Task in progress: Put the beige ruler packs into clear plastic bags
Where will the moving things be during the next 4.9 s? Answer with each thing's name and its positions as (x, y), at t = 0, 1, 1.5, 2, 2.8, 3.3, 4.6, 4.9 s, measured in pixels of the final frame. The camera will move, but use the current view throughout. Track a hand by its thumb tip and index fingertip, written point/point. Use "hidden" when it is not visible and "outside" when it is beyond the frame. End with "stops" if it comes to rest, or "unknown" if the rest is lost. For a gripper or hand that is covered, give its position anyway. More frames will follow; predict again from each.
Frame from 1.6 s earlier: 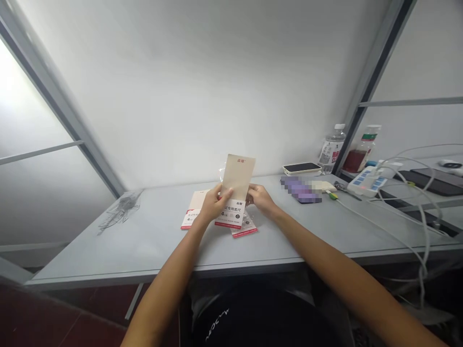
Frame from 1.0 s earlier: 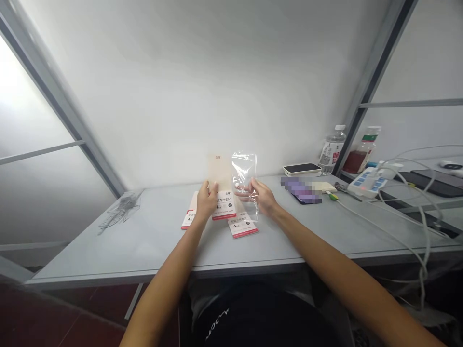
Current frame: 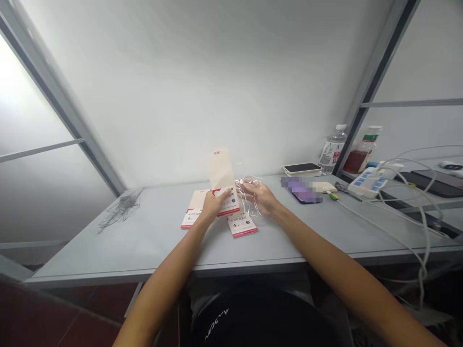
beige ruler pack with red and white label: (224, 182) (226, 180) (208, 178) (209, 182) (225, 184) (227, 186) (234, 192) (234, 195)
left hand: (231, 190)/(230, 192) (233, 192)/(233, 194) (217, 182)/(219, 188) (218, 183)/(223, 190) (234, 189)/(235, 195) (235, 193)/(236, 195) (231, 192)/(234, 198) (231, 192)/(231, 201)
right hand: (244, 185)/(243, 184) (244, 190)/(249, 192) (241, 192)/(240, 190) (242, 188)/(241, 186) (242, 187)/(240, 184) (240, 191)/(239, 184) (240, 194)/(238, 192) (240, 194)/(238, 190)

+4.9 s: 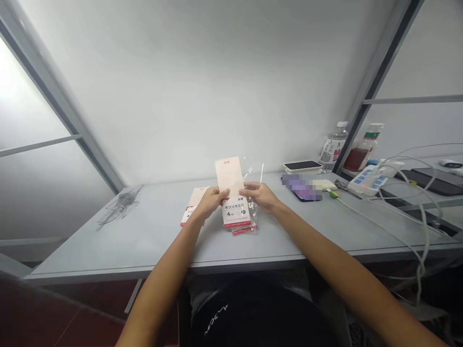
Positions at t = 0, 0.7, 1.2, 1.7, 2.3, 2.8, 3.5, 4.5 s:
beige ruler pack with red and white label: (233, 193) (229, 194) (231, 199) (229, 199) (226, 203) (225, 203) (231, 206) hidden
clear plastic bag: (249, 193) (250, 194) (249, 198) (250, 199) (246, 202) (246, 203) (249, 204) (252, 206)
right hand: (239, 192)/(237, 187) (240, 190)/(240, 178) (240, 193)/(239, 183) (241, 190)/(238, 182) (238, 193)/(235, 187) (238, 192)/(236, 187) stops

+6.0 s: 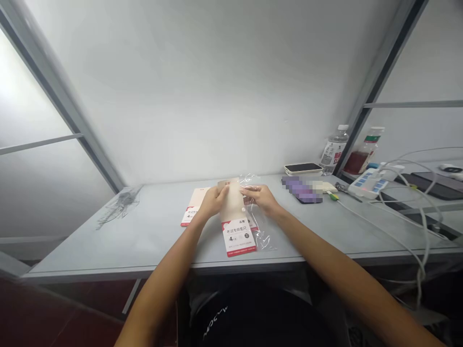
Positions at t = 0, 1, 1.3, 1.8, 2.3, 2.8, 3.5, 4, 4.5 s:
left hand: (230, 187)/(228, 198) (226, 185)/(227, 191) (230, 186)/(232, 187) (231, 187)/(234, 192) (229, 186)/(230, 179) (226, 183)/(228, 186) stops
right hand: (240, 191)/(239, 191) (238, 194)/(237, 191) (239, 192)/(239, 190) (239, 195)/(239, 195) (238, 198)/(238, 193) (238, 196)/(236, 189) (240, 195)/(237, 181) (237, 198)/(235, 184) (243, 188)/(237, 181)

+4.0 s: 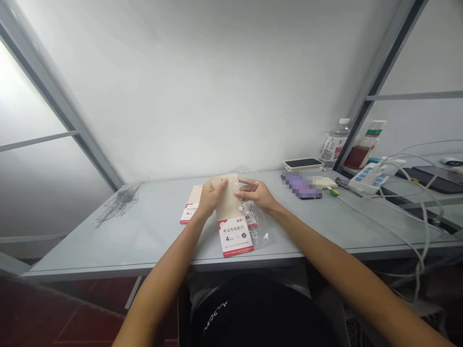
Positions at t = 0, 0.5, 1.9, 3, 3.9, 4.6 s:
beige ruler pack with red and white label: (231, 214) (230, 213) (239, 195) (241, 188) (241, 190) (235, 193)
clear plastic bag: (252, 207) (252, 205) (248, 195) (241, 187) (242, 188) (236, 191)
left hand: (227, 180)/(229, 183) (224, 179)/(227, 181) (237, 191)/(236, 198) (228, 179)/(228, 188) (233, 184)/(234, 192) (233, 185)/(229, 196)
right hand: (237, 195)/(235, 181) (243, 184)/(236, 177) (243, 184)/(242, 184) (238, 188)/(236, 187) (239, 190)/(236, 189) (237, 191)/(238, 194)

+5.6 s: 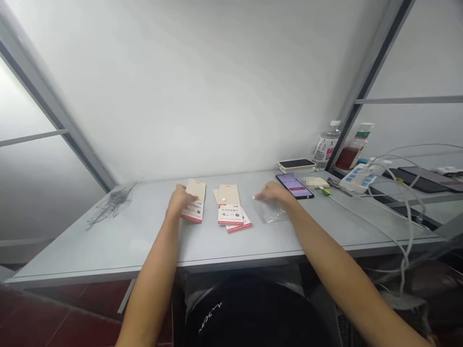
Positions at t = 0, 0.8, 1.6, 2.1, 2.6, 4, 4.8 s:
beige ruler pack with red and white label: (194, 200) (242, 198) (210, 173) (223, 184) (224, 185) (229, 187) (236, 186)
clear plastic bag: hidden (248, 161) (247, 182) (246, 181) (246, 178) (241, 181) (233, 185)
left hand: (198, 197)/(185, 188) (241, 197)/(241, 189) (208, 175)/(205, 173) (221, 182)/(216, 172) (224, 183)/(217, 169) (225, 187)/(227, 192) (213, 174)/(225, 184)

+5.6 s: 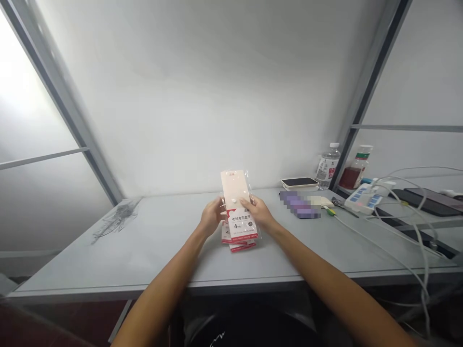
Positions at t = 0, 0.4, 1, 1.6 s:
left hand: (221, 195)/(233, 201) (230, 202)/(234, 209) (232, 204)/(232, 213) (231, 208)/(223, 222)
right hand: (241, 200)/(238, 199) (238, 204)/(236, 202) (237, 206)/(235, 204) (237, 209)/(237, 210)

